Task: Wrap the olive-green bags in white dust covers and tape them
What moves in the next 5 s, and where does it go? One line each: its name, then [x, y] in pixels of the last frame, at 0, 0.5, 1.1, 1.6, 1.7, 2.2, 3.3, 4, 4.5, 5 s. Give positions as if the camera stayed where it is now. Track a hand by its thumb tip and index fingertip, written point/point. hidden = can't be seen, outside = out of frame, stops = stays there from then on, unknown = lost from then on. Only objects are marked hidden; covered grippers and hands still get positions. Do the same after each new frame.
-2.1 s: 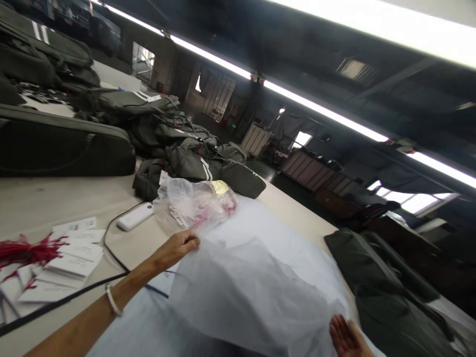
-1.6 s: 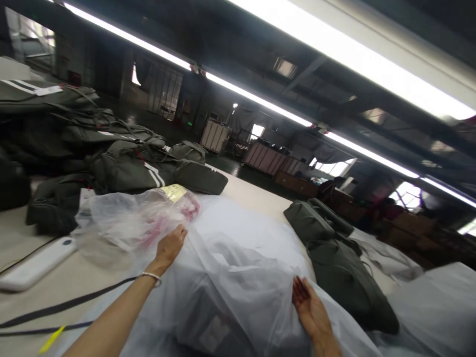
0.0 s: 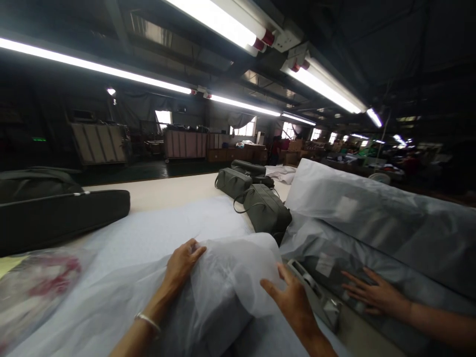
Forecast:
olive-green bag in a white dust cover: [193, 302] [200, 298] [177, 304] [174, 310] [174, 312] [177, 322] [186, 304] [171, 328] [162, 311] [171, 293]
left hand: [202, 246]/[198, 252] [204, 245]/[197, 255] [204, 246]/[198, 256] [212, 276]/[212, 256] [213, 282]/[208, 255] [212, 284]/[204, 254] [208, 280]/[201, 254] [212, 286]/[203, 256] [203, 272]/[203, 257] [205, 277]/[206, 259]
right hand: [267, 274]/[274, 265] [262, 233]/[267, 246] [214, 263]/[207, 260] [209, 257]/[207, 245] [211, 251]/[208, 245] [255, 237]/[250, 232] [325, 291]/[328, 299] unknown

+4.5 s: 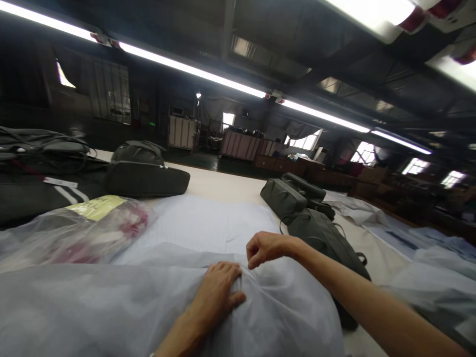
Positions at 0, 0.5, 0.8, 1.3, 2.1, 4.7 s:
olive-green bag in a white dust cover: [193, 312] [204, 295] [203, 294] [173, 323] [129, 344] hidden
left hand: [240, 295]/[244, 275] [241, 301]/[245, 278] [241, 305]/[244, 280] [237, 292]/[242, 284] [106, 282]/[104, 279] unknown
right hand: [252, 270]/[254, 267] [246, 269]/[239, 253] [244, 256]/[236, 246] [228, 282]/[225, 261] [149, 279]/[156, 281] outside

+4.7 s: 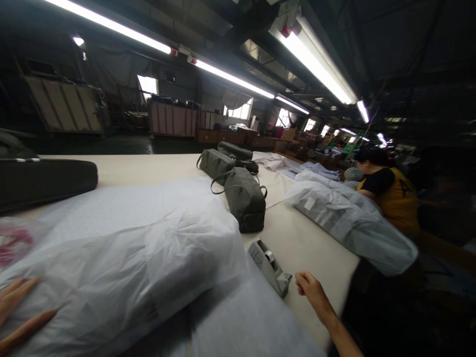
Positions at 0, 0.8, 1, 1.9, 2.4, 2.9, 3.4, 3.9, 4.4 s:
olive-green bag in a white dust cover: hidden [138, 287] [119, 291] [112, 292] [104, 297] [104, 294] [107, 287] [106, 285] [97, 290]

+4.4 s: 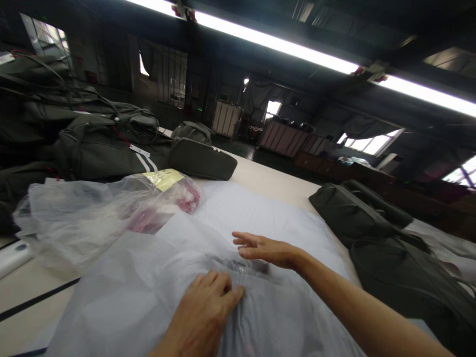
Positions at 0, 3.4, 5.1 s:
olive-green bag in a white dust cover: [234, 307] outside outside
right hand: [239, 256]/[232, 237] outside [304, 343]/[300, 315]

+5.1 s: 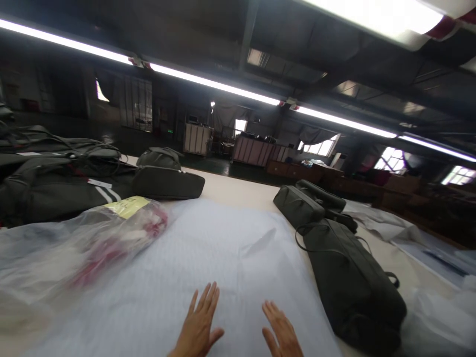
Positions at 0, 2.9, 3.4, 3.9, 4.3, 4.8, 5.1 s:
clear plastic bag of red-stringed tags: [86, 248] [114, 222] [110, 229] stops
left hand: [217, 333]/[221, 297] [160, 218]/[158, 211] [179, 302]/[184, 278] [168, 336]/[167, 329] [226, 283]/[227, 269] [221, 277]/[224, 276] [218, 272]/[219, 270]

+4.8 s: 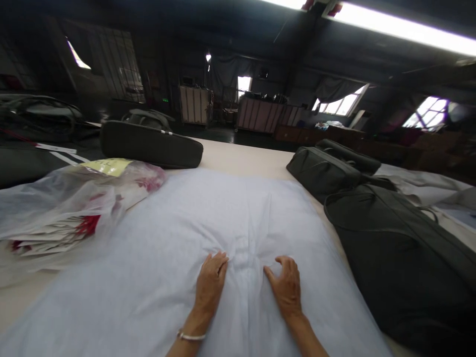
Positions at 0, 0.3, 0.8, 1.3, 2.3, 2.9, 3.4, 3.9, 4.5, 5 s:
white dust cover: [231, 263] [229, 264] [226, 265] [226, 257] [224, 267] [232, 264] [228, 266] [231, 265] [231, 256] [235, 253]
left hand: [224, 263]/[228, 259] [218, 260]/[221, 255] [221, 270]/[224, 267] [238, 282]/[242, 259] [217, 256]/[220, 258] [225, 254]/[225, 265] [212, 251]/[213, 257] [201, 262]/[205, 261] [230, 251]/[231, 237] [243, 247]/[245, 233]
right hand: [268, 264]/[273, 261] [253, 269]/[259, 251] [238, 267]/[239, 247] [242, 243]/[240, 231] [248, 235]/[245, 229] [265, 224]/[262, 217] [240, 247]/[244, 234] [267, 229]/[263, 223] [237, 243]/[242, 231] [253, 243]/[251, 229]

